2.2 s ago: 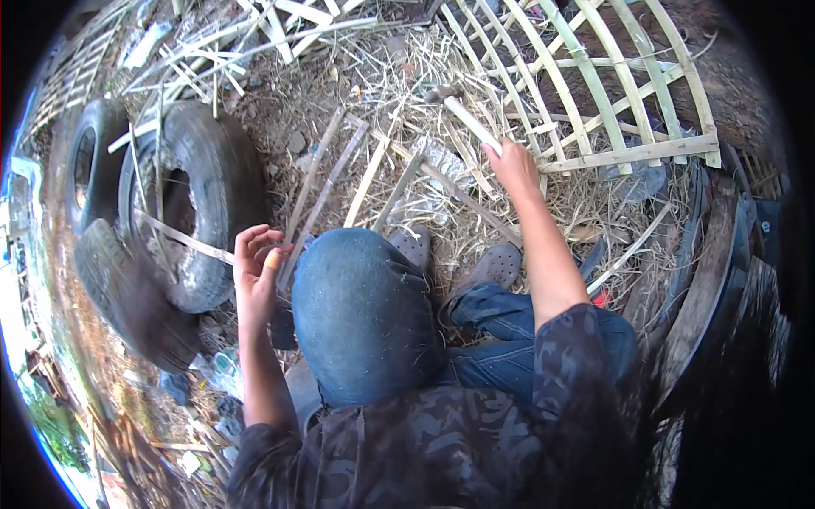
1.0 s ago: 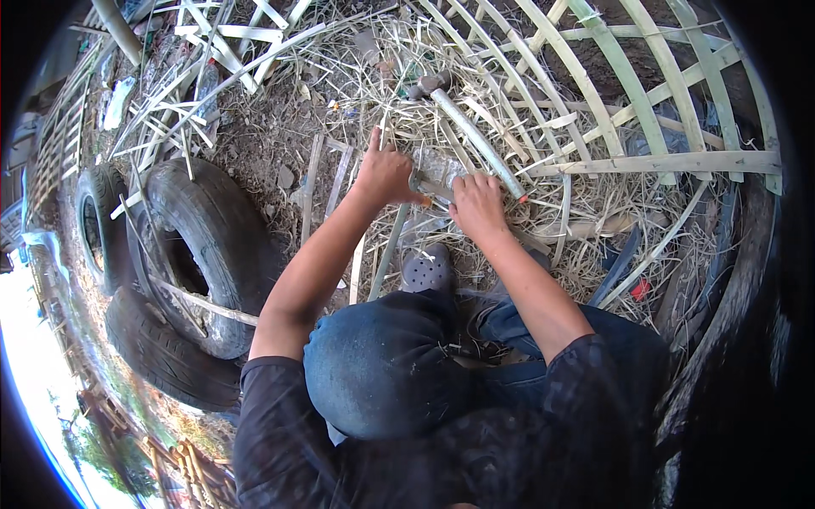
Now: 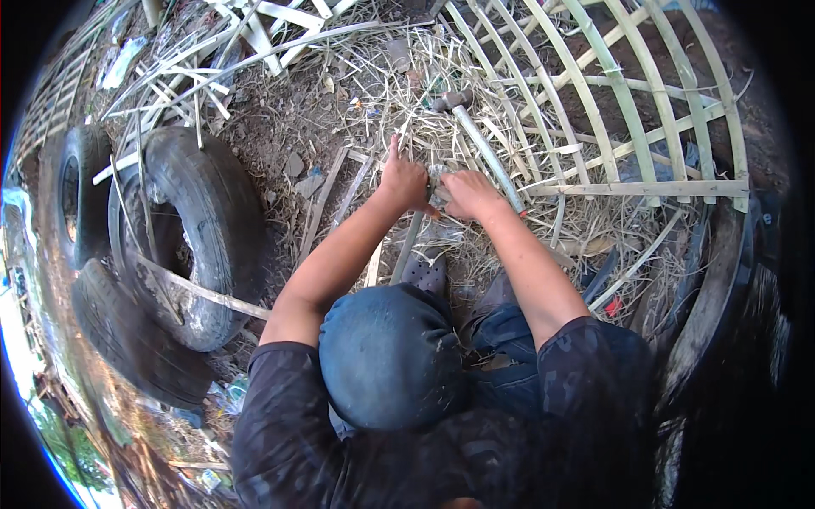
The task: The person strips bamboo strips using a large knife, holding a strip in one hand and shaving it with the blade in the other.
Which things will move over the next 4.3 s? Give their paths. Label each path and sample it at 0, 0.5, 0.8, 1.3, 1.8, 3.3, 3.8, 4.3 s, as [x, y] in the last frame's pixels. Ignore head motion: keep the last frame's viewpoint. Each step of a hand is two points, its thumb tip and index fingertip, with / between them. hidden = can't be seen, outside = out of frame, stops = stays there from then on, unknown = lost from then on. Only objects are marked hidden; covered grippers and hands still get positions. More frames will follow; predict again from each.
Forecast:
partly built bamboo frame: [416, 219] [406, 204] [412, 206] [414, 204] [402, 199] [401, 217] stops
left hand: [436, 218]/[412, 174] [418, 205]/[402, 149] [413, 241]/[391, 209] [409, 247]/[389, 236] [407, 234]/[384, 224] [376, 247]/[352, 239] [310, 287]/[310, 269] [282, 455]/[242, 392]
right hand: [455, 202]/[452, 187] [456, 192]/[458, 177] [449, 203]/[455, 190] [447, 209]/[454, 196] [441, 199]/[443, 187] [642, 425]/[678, 402] outside [567, 508]/outside

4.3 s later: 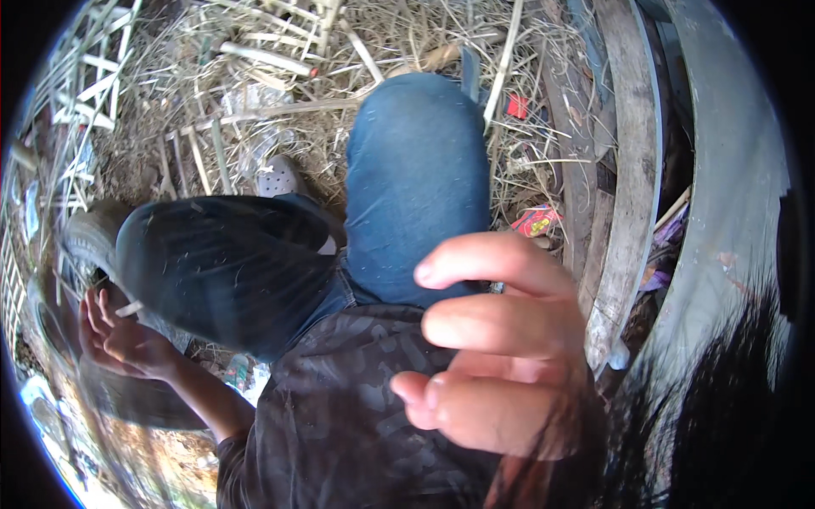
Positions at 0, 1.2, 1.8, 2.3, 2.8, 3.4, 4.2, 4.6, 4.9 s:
pale bamboo strip with nodes: [129, 309] [129, 309] [129, 309] [129, 309] [129, 309] [129, 309] [136, 304] [109, 352] [58, 322]
left hand: [102, 348]/[82, 311] [104, 289]/[85, 264] [101, 287]/[83, 271] [102, 291]/[85, 276] [103, 299]/[86, 283] [108, 282]/[90, 273] [155, 276]/[167, 264] [162, 320]/[178, 319] [156, 332]/[163, 336]
right hand: [382, 374]/[431, 395] [420, 330]/[500, 291] [397, 371]/[394, 368] [350, 446]/[292, 422] [267, 495]/[224, 508] [317, 448]/[247, 457] [432, 118]/[449, 43] unknown

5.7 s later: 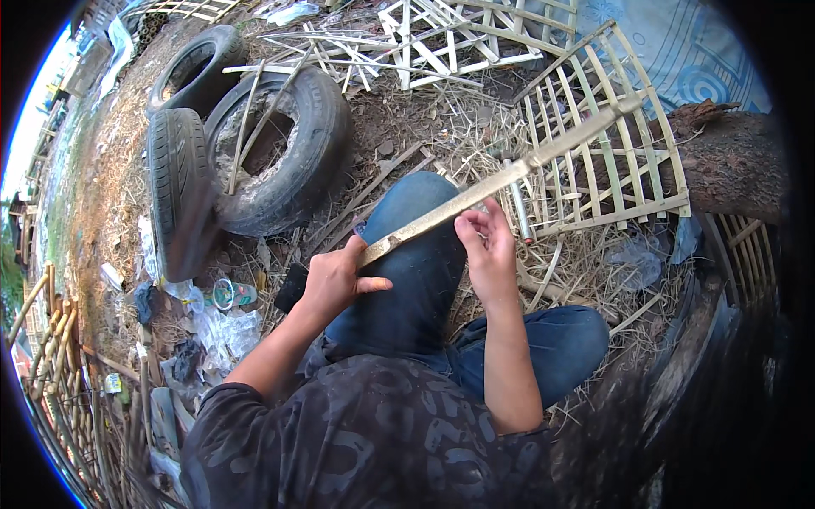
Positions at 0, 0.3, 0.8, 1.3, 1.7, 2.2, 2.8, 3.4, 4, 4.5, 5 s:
pale bamboo strip with nodes: [509, 174] [507, 195] [424, 132] [262, 111] [262, 129] stops
weathered bamboo strip: [243, 125] [243, 125] [243, 125] [243, 125] [243, 125] [243, 113] [242, 111] [373, 97] [523, 162] [450, 141] [515, 165]
machete with dark handle: [592, 317] [592, 317] [592, 317] [592, 317] [592, 317] [592, 317] [592, 317] [592, 317] [592, 317] [592, 317] [573, 332]
left hand: [392, 290]/[359, 252] [383, 292]/[355, 273] [335, 222]/[330, 255] [240, 174]/[231, 177] [230, 177]/[222, 180] [236, 167]/[224, 167] [235, 153]/[224, 161] [279, 248]/[289, 244] [368, 292]/[346, 298] [343, 271]/[314, 272] [398, 281]/[357, 288]
right hand: [457, 224]/[475, 196] [457, 211]/[459, 198] [460, 235]/[476, 198] [493, 302]/[506, 277] [491, 305]/[504, 288] [485, 301]/[495, 288] [481, 304]/[490, 292] [446, 273]/[462, 243] [413, 247]/[425, 239] [594, 370]/[604, 370] [500, 380]/[515, 379]

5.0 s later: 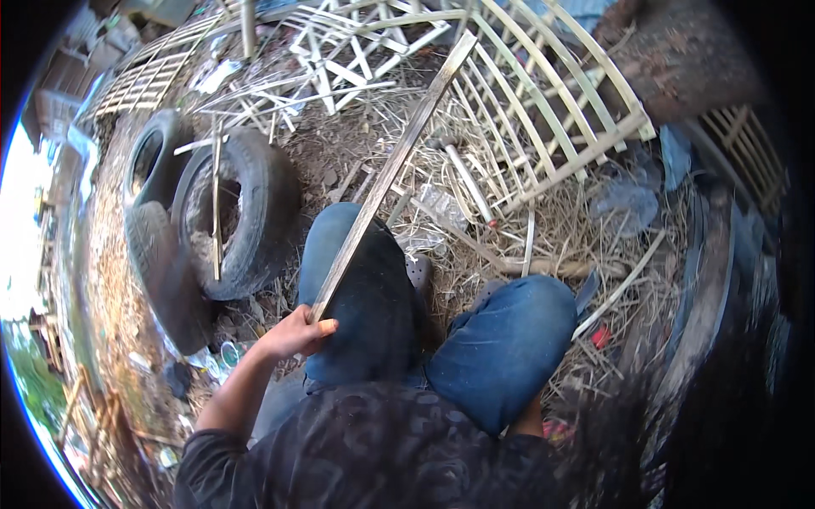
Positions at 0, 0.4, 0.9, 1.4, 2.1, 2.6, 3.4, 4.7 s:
weathered bamboo strip: [386, 176] [390, 194] [365, 209] [366, 196] [358, 214] [374, 208] [372, 204] [365, 206]
machete with dark handle: [585, 295] [615, 271] [678, 209] [325, 258] [395, 192] [375, 225] [343, 289] [473, 71]
left hand: [333, 323]/[303, 338] [359, 333]/[323, 345] [363, 333]/[329, 349] [359, 323]/[341, 349] [354, 317]/[337, 348] [358, 318]/[333, 347] [343, 320]/[312, 338] [335, 320]/[306, 332]
right hand: [520, 367]/[536, 362] [543, 374]/[557, 375] [620, 329]/[631, 329] [393, 304]/[423, 267] [475, 251]/[509, 221] [446, 267]/[481, 239] [404, 309]/[432, 275] [501, 163]/[532, 168]

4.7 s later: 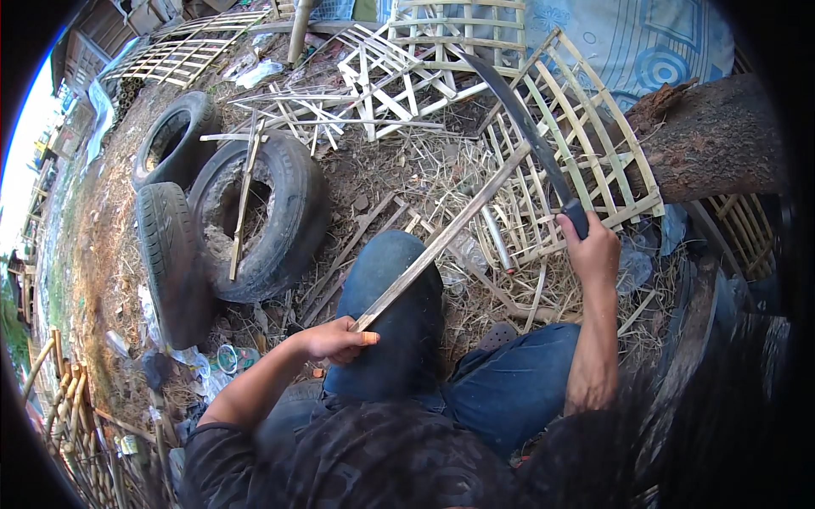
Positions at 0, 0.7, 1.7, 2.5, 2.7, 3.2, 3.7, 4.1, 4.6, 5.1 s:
weathered bamboo strip: [446, 237] [453, 226] [438, 210] [448, 237] [444, 241] [447, 231] [453, 231] [451, 234] [437, 225] [450, 230]
machete with dark handle: [532, 136] [496, 173] [581, 148] [404, 256] [463, 190] [417, 244] [413, 252] [409, 266] [547, 157] [401, 264]
left hand: [376, 336]/[343, 344] [375, 333]/[344, 343] [377, 331]/[345, 348] [379, 341]/[357, 364] [380, 341]/[357, 363] [377, 339]/[353, 362] [384, 339]/[351, 361] [382, 344]/[349, 360] [373, 335]/[343, 353] [373, 332]/[344, 349]
right hand: [550, 222]/[569, 229] [542, 240]/[566, 245] [573, 221]/[574, 233] [463, 298]/[496, 279] [508, 257]/[537, 256] [480, 277]/[515, 267] [468, 291]/[505, 277] [471, 295]/[503, 272] [559, 237]/[570, 244] [463, 292]/[496, 269]

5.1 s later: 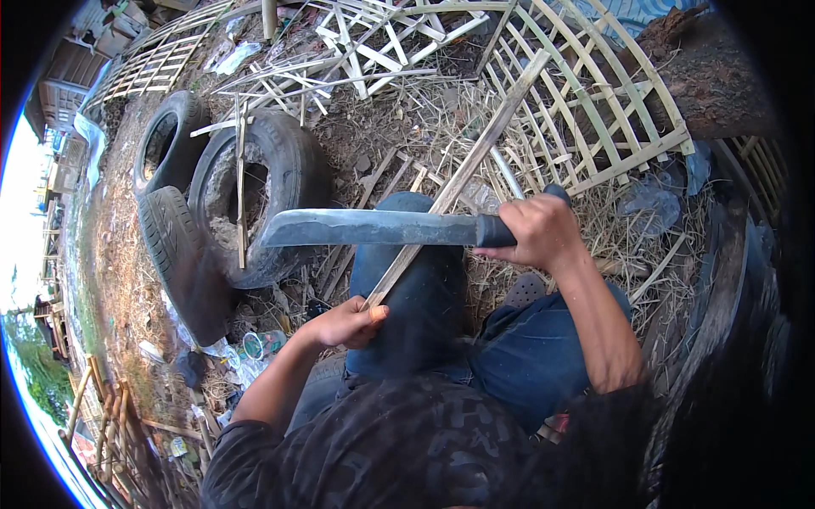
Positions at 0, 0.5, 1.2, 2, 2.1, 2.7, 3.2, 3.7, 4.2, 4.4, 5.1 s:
weathered bamboo strip: [457, 182] [453, 184] [455, 190] [453, 177] [452, 177] [448, 174] [451, 176] [445, 169] [449, 177] [454, 173] [454, 171]
machete with dark handle: [405, 228] [474, 127] [548, 81] [397, 237] [404, 226] [398, 236] [396, 252] [561, 75] [440, 129] [406, 158] [397, 240]
left hand: [384, 305]/[357, 326] [384, 304]/[362, 324] [384, 300]/[359, 324] [403, 307]/[377, 336] [400, 309]/[375, 337] [404, 309]/[377, 339] [401, 308]/[374, 338] [381, 297]/[357, 321] stops
right hand: [478, 252]/[514, 222] [542, 191]/[576, 184] [573, 164]/[594, 178] [461, 265]/[497, 235] [473, 248]/[509, 221] [472, 252]/[511, 227] [464, 264]/[500, 235] [581, 173]/[590, 181] [505, 204]/[540, 191] [485, 229]/[522, 209] [475, 259]/[504, 227]

